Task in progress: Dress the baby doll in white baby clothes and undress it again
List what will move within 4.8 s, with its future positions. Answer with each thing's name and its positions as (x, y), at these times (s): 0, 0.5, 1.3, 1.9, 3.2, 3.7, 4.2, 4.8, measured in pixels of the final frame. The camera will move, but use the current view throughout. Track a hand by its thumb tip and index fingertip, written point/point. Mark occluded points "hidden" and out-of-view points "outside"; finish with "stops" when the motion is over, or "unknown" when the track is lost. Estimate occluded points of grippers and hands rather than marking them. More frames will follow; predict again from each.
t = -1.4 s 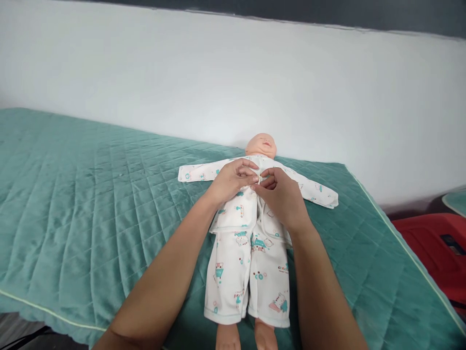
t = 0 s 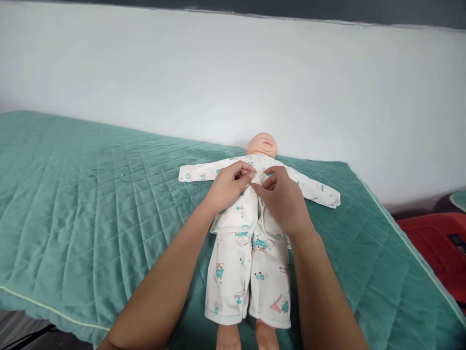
left hand: (254, 175)/(256, 174) (257, 189)/(255, 192) (260, 197)/(257, 200) (261, 197)/(255, 198) (252, 205)/(261, 195) (240, 181)/(243, 183) (219, 222)/(218, 234) (192, 178)/(195, 160)
right hand: (255, 185)/(263, 174) (263, 196)/(274, 205) (260, 186)/(265, 205) (260, 188)/(263, 206) (262, 187)/(266, 201) (290, 178)/(291, 185) (240, 221)/(248, 231) (305, 191)/(313, 178)

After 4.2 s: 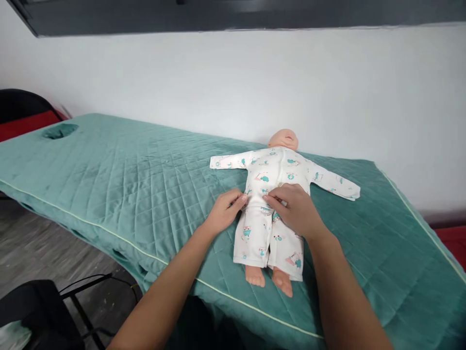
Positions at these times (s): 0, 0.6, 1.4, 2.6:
left hand: (247, 195)/(244, 207) (221, 166)/(223, 152) (209, 179)/(212, 173) (238, 275)/(247, 268)
right hand: (264, 196)/(270, 206) (324, 180)/(332, 170) (326, 197)/(349, 187) (294, 285)/(286, 272)

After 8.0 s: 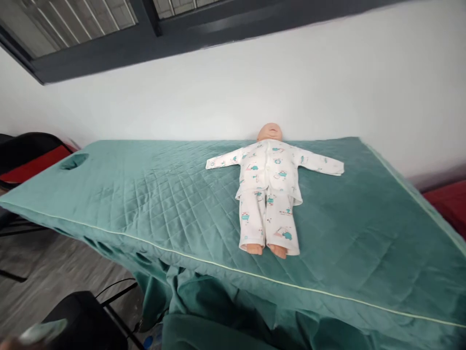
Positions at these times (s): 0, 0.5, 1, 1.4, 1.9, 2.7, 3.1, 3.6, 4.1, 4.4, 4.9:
cream baby garment: hidden hidden (182, 237) (310, 241) (366, 220) (381, 223) stops

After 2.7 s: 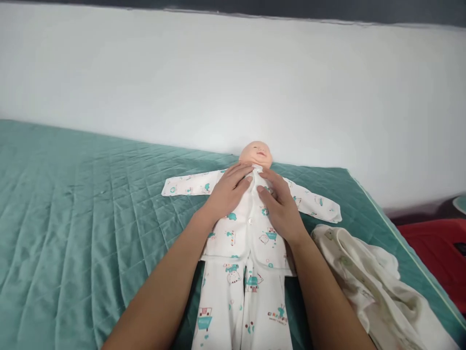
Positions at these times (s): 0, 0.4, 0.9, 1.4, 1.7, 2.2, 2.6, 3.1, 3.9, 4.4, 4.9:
white printed baby jacket: (249, 216) (250, 221) (249, 220) (251, 221) (250, 223) (250, 226) (250, 227) (254, 226) (252, 223) stops
left hand: (250, 177)/(257, 168) (252, 176)/(261, 169) (252, 177)/(261, 172) (252, 179)/(265, 174) (248, 181)/(257, 175) (250, 196)/(257, 189) (253, 196)/(257, 193) (250, 207)/(257, 205) (251, 225)/(255, 221) stops
right hand: (261, 187)/(260, 174) (257, 187)/(255, 175) (258, 187)/(259, 176) (261, 190)/(262, 174) (262, 207)/(263, 189) (261, 212)/(257, 198) (259, 212)/(256, 198) (264, 211)/(264, 202) (264, 214)/(254, 219) (264, 218)/(252, 225) (268, 215)/(256, 222)

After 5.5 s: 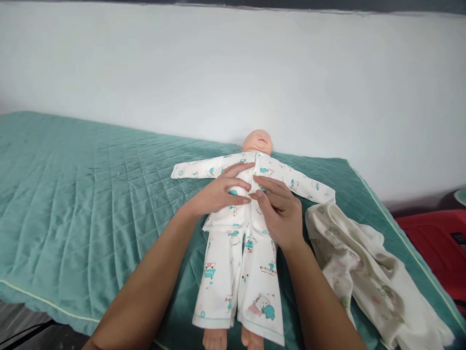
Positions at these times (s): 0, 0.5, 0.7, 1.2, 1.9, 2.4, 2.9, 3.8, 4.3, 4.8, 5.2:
white printed baby jacket: (252, 193) (251, 192) (251, 192) (251, 192) (250, 192) (251, 192) (252, 190) (288, 194) (281, 184) (289, 195) (213, 198)
left hand: (252, 200)/(256, 195) (251, 200)/(249, 201) (251, 200)/(246, 202) (248, 199)/(244, 202) (248, 198)/(246, 202) (249, 198)/(247, 202) (252, 199)/(250, 198) (196, 169)/(199, 161) (220, 169)/(229, 159) (209, 164)/(216, 160) (213, 170)/(218, 159)
right hand: (259, 191)/(248, 199) (263, 188)/(253, 197) (261, 188)/(252, 197) (259, 190)/(251, 198) (257, 192)/(251, 200) (254, 195)/(249, 203) (249, 196)/(253, 199) (303, 186)/(308, 188) (280, 180)/(283, 172) (302, 185)/(298, 176) (278, 182)/(277, 163)

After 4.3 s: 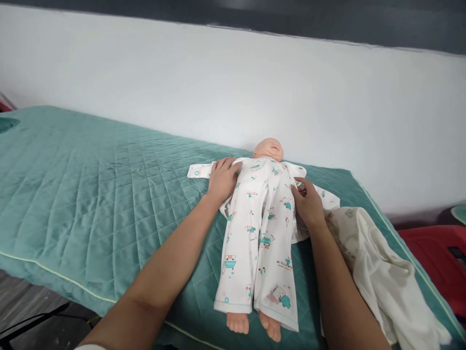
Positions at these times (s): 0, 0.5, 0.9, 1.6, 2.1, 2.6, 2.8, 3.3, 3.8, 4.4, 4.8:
white printed baby jacket: (291, 190) (298, 200) (225, 199) (226, 198) (228, 199) (229, 200) (233, 200) (237, 199) (235, 199) (230, 198) (222, 194)
baby doll: (262, 220) (262, 220) (262, 220) (262, 220) (261, 224) (263, 227) (268, 226) (277, 225) (274, 226) (269, 229) (256, 221)
left hand: (234, 172)/(242, 164) (224, 167)/(229, 163) (226, 173)/(231, 163) (229, 175)/(232, 163) (228, 174)/(230, 165) (227, 175)/(228, 165) (225, 176)/(228, 162) (225, 172)/(225, 166) (219, 170)/(217, 166) (220, 169)/(224, 163) (215, 170)/(215, 159)
right hand: (291, 186)/(293, 179) (310, 192)/(306, 183) (287, 188)/(287, 171) (290, 170)/(286, 159) (230, 169)/(230, 160) (228, 174)/(229, 168) (232, 171)/(230, 165) (244, 161)/(249, 158) (240, 165)/(239, 159) (244, 165)/(247, 160) (294, 184)/(295, 173)

